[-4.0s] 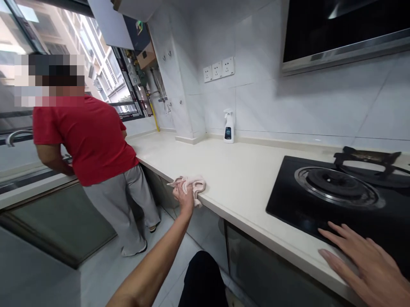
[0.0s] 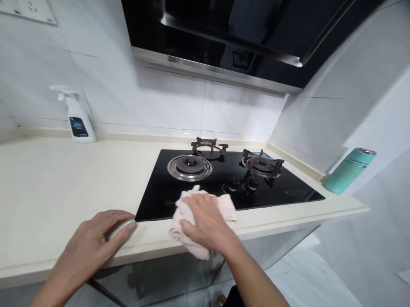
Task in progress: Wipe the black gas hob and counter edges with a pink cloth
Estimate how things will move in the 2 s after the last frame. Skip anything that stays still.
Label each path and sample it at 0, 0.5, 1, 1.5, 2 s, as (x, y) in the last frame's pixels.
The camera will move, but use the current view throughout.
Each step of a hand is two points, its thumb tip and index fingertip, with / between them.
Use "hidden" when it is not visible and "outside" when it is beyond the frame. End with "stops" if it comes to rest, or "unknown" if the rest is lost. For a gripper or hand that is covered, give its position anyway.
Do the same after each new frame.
pink cloth: (200, 220) (210, 190) (173, 202) (186, 231) (170, 219)
left hand: (134, 226)/(133, 220) (132, 229)/(135, 224) (127, 226)/(128, 213) (122, 227)/(128, 216) (127, 227)/(128, 215)
right hand: (185, 222)/(183, 202) (204, 183)/(206, 178) (154, 201)/(163, 190) (178, 234)/(167, 217) (150, 214)/(156, 200)

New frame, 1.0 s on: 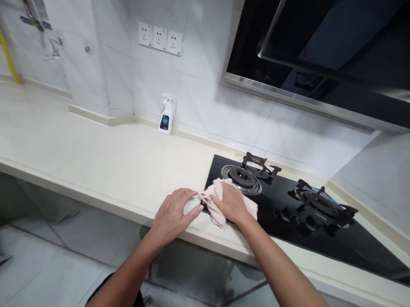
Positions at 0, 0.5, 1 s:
pink cloth: (225, 203) (239, 234) (224, 217)
right hand: (212, 195)/(218, 188) (231, 234)/(224, 214) (210, 205)/(213, 195)

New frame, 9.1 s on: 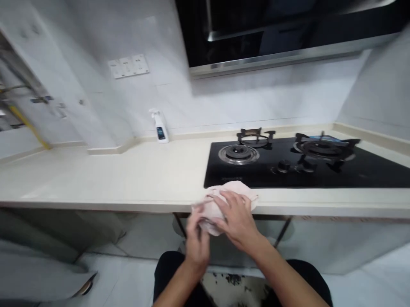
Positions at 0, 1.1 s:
pink cloth: (222, 205) (274, 188)
right hand: (209, 218)/(210, 197) (263, 173)/(270, 175)

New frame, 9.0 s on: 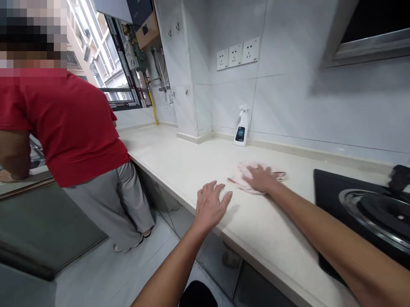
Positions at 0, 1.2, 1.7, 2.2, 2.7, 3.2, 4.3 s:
pink cloth: hidden (287, 185) (289, 181) (294, 281) (313, 223) (309, 200) outside
left hand: (229, 193)/(225, 187) (227, 192)/(228, 193) (229, 190)/(227, 194) (232, 194)/(228, 195) (232, 195)/(228, 196) (231, 193)/(226, 194) outside

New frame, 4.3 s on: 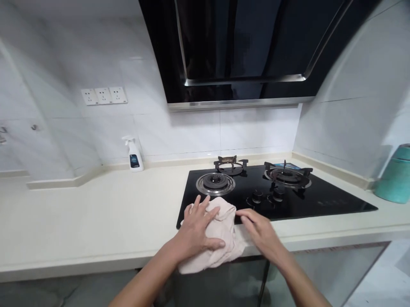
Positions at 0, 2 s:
pink cloth: (213, 234) (174, 253)
left hand: (225, 249)/(220, 209) (185, 273)/(185, 237)

